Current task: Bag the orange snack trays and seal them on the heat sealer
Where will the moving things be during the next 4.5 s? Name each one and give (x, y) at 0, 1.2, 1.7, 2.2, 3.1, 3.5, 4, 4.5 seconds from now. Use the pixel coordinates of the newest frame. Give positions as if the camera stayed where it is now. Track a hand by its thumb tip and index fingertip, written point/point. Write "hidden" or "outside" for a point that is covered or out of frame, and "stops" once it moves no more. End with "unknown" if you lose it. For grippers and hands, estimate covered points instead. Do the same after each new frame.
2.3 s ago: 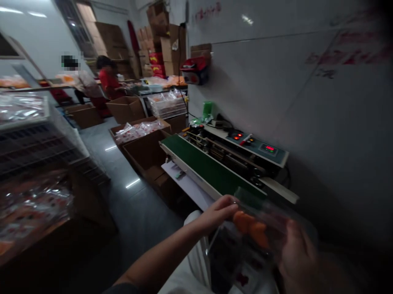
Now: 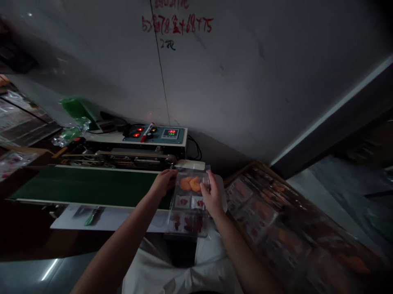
clear bagged orange snack tray: (189, 202) (159, 195) (148, 188) (148, 188) (148, 188) (148, 188) hidden hidden
clear bagged orange snack tray: hidden hidden hidden hidden (199, 217) (194, 210) (198, 212) (207, 216)
left hand: (179, 172)/(176, 172) (157, 169)/(154, 171) unknown
right hand: (202, 183)/(207, 171) (181, 177)/(186, 165) (233, 184)/(232, 182) unknown

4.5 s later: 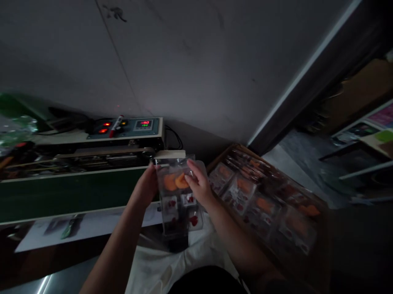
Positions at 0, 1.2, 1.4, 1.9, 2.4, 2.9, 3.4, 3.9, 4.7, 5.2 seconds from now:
clear bagged orange snack tray: (179, 198) (158, 186) (151, 187) (133, 181) (133, 181) (133, 181) (133, 181) (133, 181) hidden hidden
clear bagged orange snack tray: hidden hidden hidden (257, 206) (267, 206) (232, 189) (157, 198) (160, 186) (129, 183) outside
left hand: (158, 165)/(161, 168) (151, 160)/(149, 165) (144, 161)/(142, 167) unknown
right hand: (186, 177)/(184, 163) (174, 165)/(178, 156) (169, 166)/(174, 157) (165, 166)/(173, 155) (253, 182)/(255, 187) (244, 166)/(239, 161) (187, 167)/(189, 156) (185, 165)/(186, 156) (166, 164)/(167, 155) (231, 164)/(229, 166)

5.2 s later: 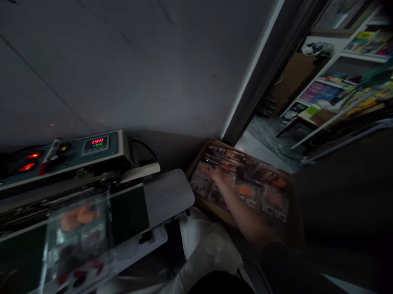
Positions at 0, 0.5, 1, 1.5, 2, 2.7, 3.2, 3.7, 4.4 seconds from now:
clear bagged orange snack tray: (221, 186) (222, 171) hidden outside (118, 250) (81, 260) (82, 247) stops
clear bagged orange snack tray: hidden hidden hidden hidden hidden hidden (226, 191) (233, 187) (156, 223)
right hand: (211, 164)/(209, 167) (224, 161)/(225, 163) (186, 169)/(187, 172) (163, 191)/(160, 176) (164, 186)/(163, 173) (139, 192)/(138, 178) (203, 172)/(205, 171) (240, 177)/(242, 180) (171, 170)/(167, 170)

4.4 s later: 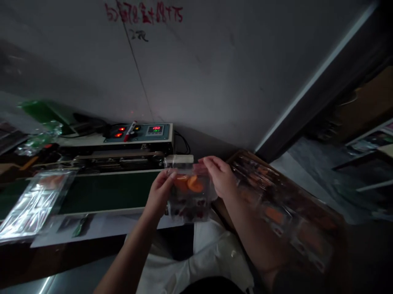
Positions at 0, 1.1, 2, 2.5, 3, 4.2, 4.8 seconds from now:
clear bagged orange snack tray: (189, 194) (179, 195) (158, 198) (116, 191) (116, 191) (116, 191) hidden
clear bagged orange snack tray: hidden hidden hidden hidden (258, 175) (179, 215) (185, 195)
left hand: (176, 175)/(176, 173) (166, 167)/(164, 167) (143, 167)/(141, 171) unknown
right hand: (210, 157)/(205, 158) (191, 172)/(193, 161) (166, 172)/(169, 160) unknown

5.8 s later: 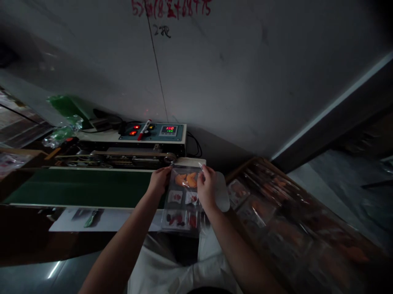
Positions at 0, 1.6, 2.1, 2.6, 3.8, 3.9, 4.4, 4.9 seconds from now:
clear bagged orange snack tray: (183, 198) (164, 180) (164, 180) hidden hidden hidden hidden hidden
clear bagged orange snack tray: hidden (289, 239) hidden hidden (201, 209) (201, 208) (197, 202) (181, 197)
right hand: (201, 174)/(200, 165) (233, 180)/(233, 178) unknown

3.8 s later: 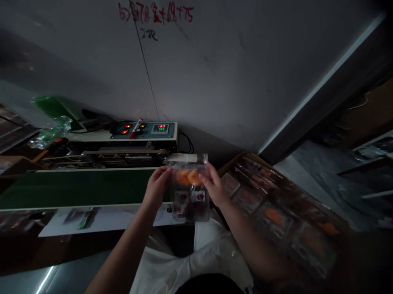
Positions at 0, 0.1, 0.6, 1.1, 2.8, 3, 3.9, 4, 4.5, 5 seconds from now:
clear bagged orange snack tray: (190, 192) (191, 191) (188, 189) (173, 185) (123, 160) (123, 160) (123, 160) (123, 160) hidden hidden
clear bagged orange snack tray: hidden hidden hidden hidden (256, 163) (253, 162) (164, 187) (170, 185) (190, 193) (182, 193)
left hand: (173, 169)/(170, 170) (174, 168)/(170, 170) (174, 166)/(172, 167) (165, 163)/(163, 166) (197, 175)/(195, 166) (246, 183)/(238, 145) (142, 162)/(145, 164) (149, 160)/(150, 165) (171, 166)/(171, 171) (171, 163)/(168, 166)
right hand: (200, 174)/(203, 161) (200, 174)/(208, 158) (199, 171)/(202, 159) (189, 168)/(191, 160) (275, 152)/(276, 157) (266, 134)/(279, 142) (169, 145)/(171, 154) (182, 144)/(179, 148) (199, 168)/(197, 158) (195, 168)/(195, 160)

